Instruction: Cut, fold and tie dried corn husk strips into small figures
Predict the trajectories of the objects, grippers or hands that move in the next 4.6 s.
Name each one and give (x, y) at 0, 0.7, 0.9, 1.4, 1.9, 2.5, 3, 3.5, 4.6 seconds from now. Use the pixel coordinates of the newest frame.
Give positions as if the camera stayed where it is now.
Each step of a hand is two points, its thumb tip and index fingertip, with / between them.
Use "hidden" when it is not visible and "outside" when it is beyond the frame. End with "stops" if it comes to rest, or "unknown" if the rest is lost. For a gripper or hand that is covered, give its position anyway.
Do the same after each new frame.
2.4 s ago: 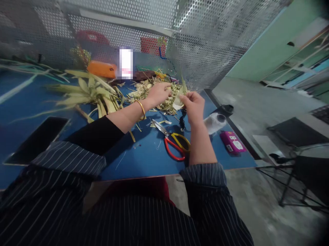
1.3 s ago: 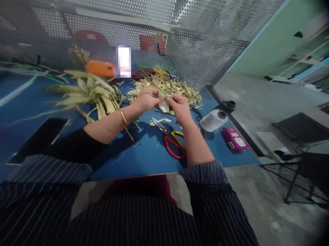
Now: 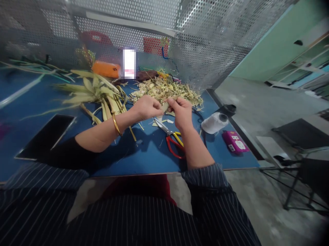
pale corn husk strip: (165, 107) (162, 102) (148, 104) (140, 103) (139, 105) (138, 105) (143, 106) (141, 110) (136, 101)
scissors with red and yellow handles: (172, 137) (172, 137) (172, 137) (168, 136) (164, 127) (168, 128) (160, 137) stops
left hand: (160, 114)/(159, 117) (153, 104)/(149, 111) (143, 105)/(139, 112) (132, 106)/(131, 112) (132, 108)/(131, 115) (132, 107)/(131, 114) (135, 109)/(134, 117) (138, 111)/(135, 120) (133, 106)/(132, 109)
right hand: (168, 98)/(167, 104) (176, 96)/(176, 100) (173, 109)/(175, 111) (176, 143)/(171, 129) (159, 135)/(164, 122) (167, 130)/(173, 125) (156, 105)/(158, 106) (154, 113)/(156, 119) (184, 89)/(181, 96)

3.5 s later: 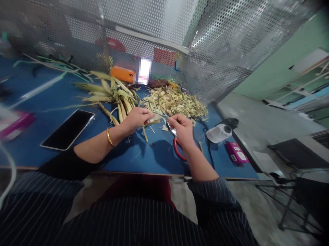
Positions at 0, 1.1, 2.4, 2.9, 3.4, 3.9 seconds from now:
pale corn husk strip: (158, 115) (154, 106) (151, 112) (148, 108) (148, 107) (152, 107)
left hand: (155, 115)/(151, 122) (151, 110)/(149, 112) (148, 104)/(148, 103) (142, 90)/(146, 100) (154, 109)/(149, 116) (157, 114)/(152, 116)
right hand: (169, 118)/(170, 124) (197, 100)/(193, 106) (161, 121)/(157, 115) (157, 121)/(152, 117) (157, 120)/(156, 118) (156, 120)/(155, 120)

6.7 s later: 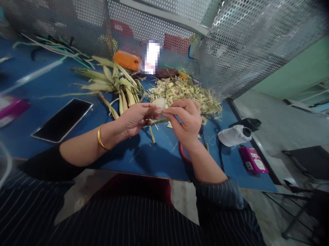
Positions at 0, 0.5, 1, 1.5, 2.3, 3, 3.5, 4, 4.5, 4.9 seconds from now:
pale corn husk strip: (160, 104) (168, 109) (169, 112) (167, 113) (163, 103) (168, 107) (164, 101) (165, 108) (163, 109) (162, 102)
right hand: (165, 112)/(164, 113) (169, 111)/(168, 113) (168, 111)/(172, 108) (164, 112)/(170, 107) (165, 113)/(163, 114) (168, 110)/(168, 112) (165, 112)/(163, 110) (167, 111)/(167, 113) (167, 110)/(169, 110) (166, 111)/(164, 111)

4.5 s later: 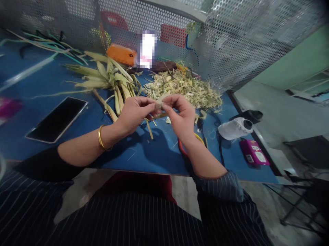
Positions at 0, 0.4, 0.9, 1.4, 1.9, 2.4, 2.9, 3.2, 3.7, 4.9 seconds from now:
pale corn husk strip: (159, 104) (158, 97) (160, 100) (160, 104) (159, 98) (161, 101) (162, 101) (159, 99) (159, 102) (161, 104)
right hand: (164, 105)/(165, 104) (162, 106)/(160, 106) (163, 106)/(163, 108) (164, 105)/(165, 108) (163, 106)/(160, 107) (163, 105)/(165, 107) (165, 104)/(170, 98) (163, 106)/(163, 104) (164, 106)/(162, 108) (164, 105)/(167, 101)

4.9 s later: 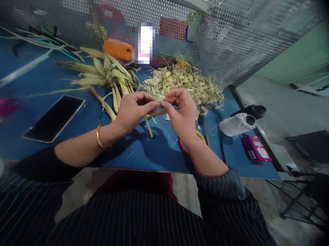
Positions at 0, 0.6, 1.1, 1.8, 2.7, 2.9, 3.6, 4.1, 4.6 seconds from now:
pale corn husk strip: (160, 100) (156, 100) (159, 103) (157, 104) (158, 104) (160, 105) (161, 97) (169, 93) (170, 94)
scissors with red and yellow handles: (185, 137) (185, 137) (185, 137) (185, 137) (185, 137) (185, 137) (187, 126) (188, 130) (186, 129)
left hand: (161, 104)/(158, 104) (158, 102)/(155, 104) (161, 103)/(160, 105) (158, 102)/(157, 105) (159, 103)/(157, 108) (160, 104)/(156, 109) (158, 90)/(157, 94) (163, 90)/(166, 90) (167, 94)/(168, 95)
right hand: (162, 101)/(166, 96) (162, 102)/(159, 104) (161, 102)/(165, 103) (162, 103)/(159, 105) (161, 104)/(162, 99) (170, 103)/(170, 96) (189, 137)/(187, 120) (174, 134)/(181, 117) (173, 131)/(175, 117)

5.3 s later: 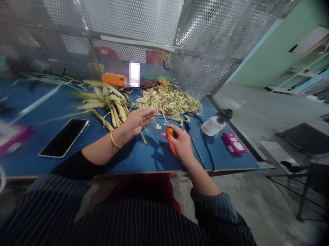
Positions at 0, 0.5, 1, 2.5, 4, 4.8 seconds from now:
pale corn husk strip: (156, 111) (160, 118) (150, 116) (170, 138) (154, 128) (156, 129)
scissors with red and yellow handles: (169, 132) (167, 141) (170, 142) (170, 142) (166, 141) (187, 154)
left hand: (152, 109)/(152, 111) (161, 117)/(159, 121) (151, 116)/(149, 119) (169, 137)/(170, 141) (155, 127)/(154, 130) (155, 128)/(154, 130)
right hand: (165, 134)/(167, 128) (167, 142)/(171, 141) (199, 135)/(199, 138) (159, 157)/(158, 157) (172, 149)/(172, 142) (191, 151)/(182, 151)

